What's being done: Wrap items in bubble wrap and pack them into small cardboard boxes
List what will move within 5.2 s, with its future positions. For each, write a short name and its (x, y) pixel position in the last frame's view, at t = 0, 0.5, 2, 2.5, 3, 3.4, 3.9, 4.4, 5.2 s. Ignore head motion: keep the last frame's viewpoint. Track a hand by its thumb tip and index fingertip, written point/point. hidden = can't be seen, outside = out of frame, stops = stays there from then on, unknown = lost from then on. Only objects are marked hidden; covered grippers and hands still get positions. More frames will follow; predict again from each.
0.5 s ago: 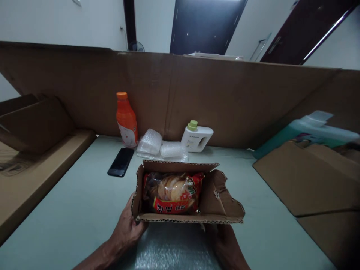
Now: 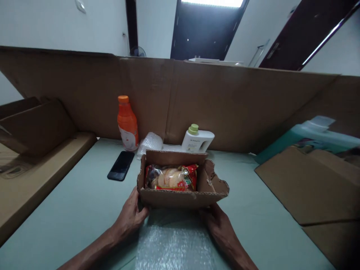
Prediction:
long narrow bubble wrap strip: (172, 148) hidden (170, 146) (183, 142) (282, 223) (226, 263) (217, 248) outside outside
left hand: (148, 203)/(149, 188) (133, 225)/(133, 198) (138, 200)/(141, 183) (138, 199)/(140, 186) (139, 201)/(137, 187) (121, 262)/(111, 222) outside/(131, 248) (126, 269)/(127, 242) (151, 204)/(143, 175)
right hand: (200, 209)/(197, 199) (214, 239)/(209, 228) (178, 147)/(177, 145) (194, 136)/(193, 136) (318, 239)/(304, 233) outside (214, 268)/(212, 225) outside (212, 216)/(210, 196)

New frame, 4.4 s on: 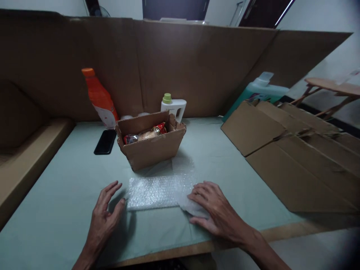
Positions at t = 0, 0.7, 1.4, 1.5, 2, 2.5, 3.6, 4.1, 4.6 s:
wide bubble wrap sheet: (158, 192) (158, 192) (98, 128) (84, 114) hidden hidden hidden hidden hidden
long narrow bubble wrap strip: (190, 191) (189, 190) (189, 190) (189, 190) (189, 190) (193, 197) (188, 207) (190, 209) (187, 212)
left hand: (123, 197)/(122, 185) (136, 159)/(126, 141) unknown
right hand: (193, 209)/(190, 196) (183, 157)/(183, 146) (188, 182)/(184, 171) (188, 181)/(185, 171) (198, 178)/(193, 173) (211, 221)/(198, 205) (201, 209)/(202, 185) (195, 174)/(195, 162) (177, 178)/(176, 178)

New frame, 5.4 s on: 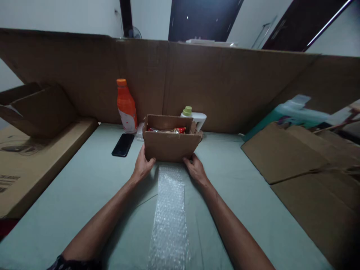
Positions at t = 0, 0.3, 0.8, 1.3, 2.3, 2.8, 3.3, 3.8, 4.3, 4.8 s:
long narrow bubble wrap strip: (170, 218) (170, 218) (169, 219) (171, 220) (172, 226) (173, 219) (173, 212) stops
left hand: (155, 158)/(147, 143) (145, 202)/(147, 187) outside/(157, 269) (150, 254)/(159, 232) outside/(173, 254) (169, 263)/(173, 254) (164, 238)/(162, 215) (166, 235)/(169, 222) (171, 266)/(175, 235) (163, 266)/(174, 233)
right hand: (185, 158)/(185, 154) (187, 182)/(184, 175) (185, 221)/(176, 212) (185, 217)/(176, 210) outside (199, 255)/(194, 253) unknown

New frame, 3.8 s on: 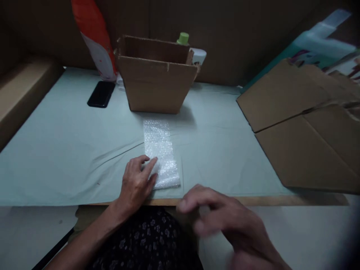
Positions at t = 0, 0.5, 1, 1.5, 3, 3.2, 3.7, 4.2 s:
small cardboard box with red snack bag: (156, 77) (156, 77) (156, 77) (156, 77) (156, 77) (156, 77) (160, 109) (153, 118)
long narrow bubble wrap strip: (161, 154) (160, 152) (161, 152) (158, 151) (164, 160) (174, 155) (177, 136) (180, 104)
left hand: (154, 170)/(157, 160) (158, 190)/(162, 168) (152, 191)/(161, 166) (148, 165)/(147, 147) (149, 159)/(142, 139) (137, 90)/(138, 51) (126, 109)/(139, 114) (110, 135)/(123, 131)
right hand: (192, 227)/(181, 210) (174, 178)/(165, 175) (174, 181)/(164, 177) (171, 179)/(162, 174) (168, 161)/(164, 156) (179, 153)/(175, 153) unknown

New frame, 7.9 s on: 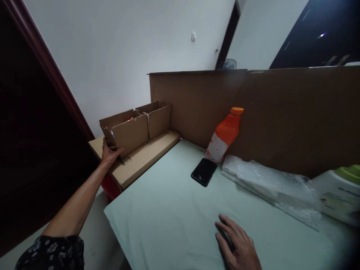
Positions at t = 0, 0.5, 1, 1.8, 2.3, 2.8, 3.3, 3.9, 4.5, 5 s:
small cardboard box with red snack bag: (126, 133) (150, 143) stops
wide bubble wrap sheet: (270, 184) (270, 184) (270, 184) (270, 184) (270, 184) (270, 184) (270, 184) (270, 184) (270, 184) (280, 177)
small cardboard box with white and purple packs: hidden hidden hidden hidden hidden hidden hidden outside (324, 262) outside
left hand: (123, 148)/(108, 136) (125, 162)/(111, 150) (172, 242)/(175, 219) (168, 239)/(172, 218) (166, 240)/(170, 216) (165, 239)/(170, 215) (184, 256)/(188, 225) outside/(239, 241) (230, 194)/(235, 183) (255, 171)/(247, 167)
right hand: (218, 233)/(214, 224) (218, 232)/(213, 225) outside outside outside unknown

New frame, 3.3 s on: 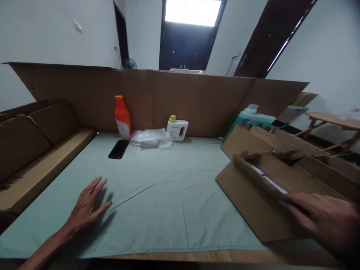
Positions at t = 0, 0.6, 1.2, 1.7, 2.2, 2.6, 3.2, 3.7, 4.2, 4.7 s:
wide bubble wrap sheet: (151, 137) (151, 137) (151, 137) (152, 129) (95, 188) (131, 214) (155, 190) (159, 189) (155, 190) (156, 195)
small cardboard box with white and purple packs: (267, 199) (174, 171) (168, 154) (163, 151) (163, 151) (163, 151) (163, 151) (163, 151) (159, 153) (159, 153)
left hand: (107, 201)/(106, 182) (142, 190)/(137, 169) (132, 150)/(135, 142) (142, 131)/(139, 130) (82, 191)/(81, 188) (112, 207)/(111, 205) (143, 195)/(150, 188) (142, 170)/(139, 157) (144, 199)/(146, 186) (131, 195)/(139, 191)
right hand: (270, 202)/(266, 198) (196, 189)/(195, 180) (180, 169)/(181, 166) (181, 169)/(180, 164) (189, 169)/(189, 165) (158, 197)/(147, 186) (166, 197)/(161, 189) (176, 167)/(177, 163) (168, 196)/(163, 186) (178, 191)/(171, 189)

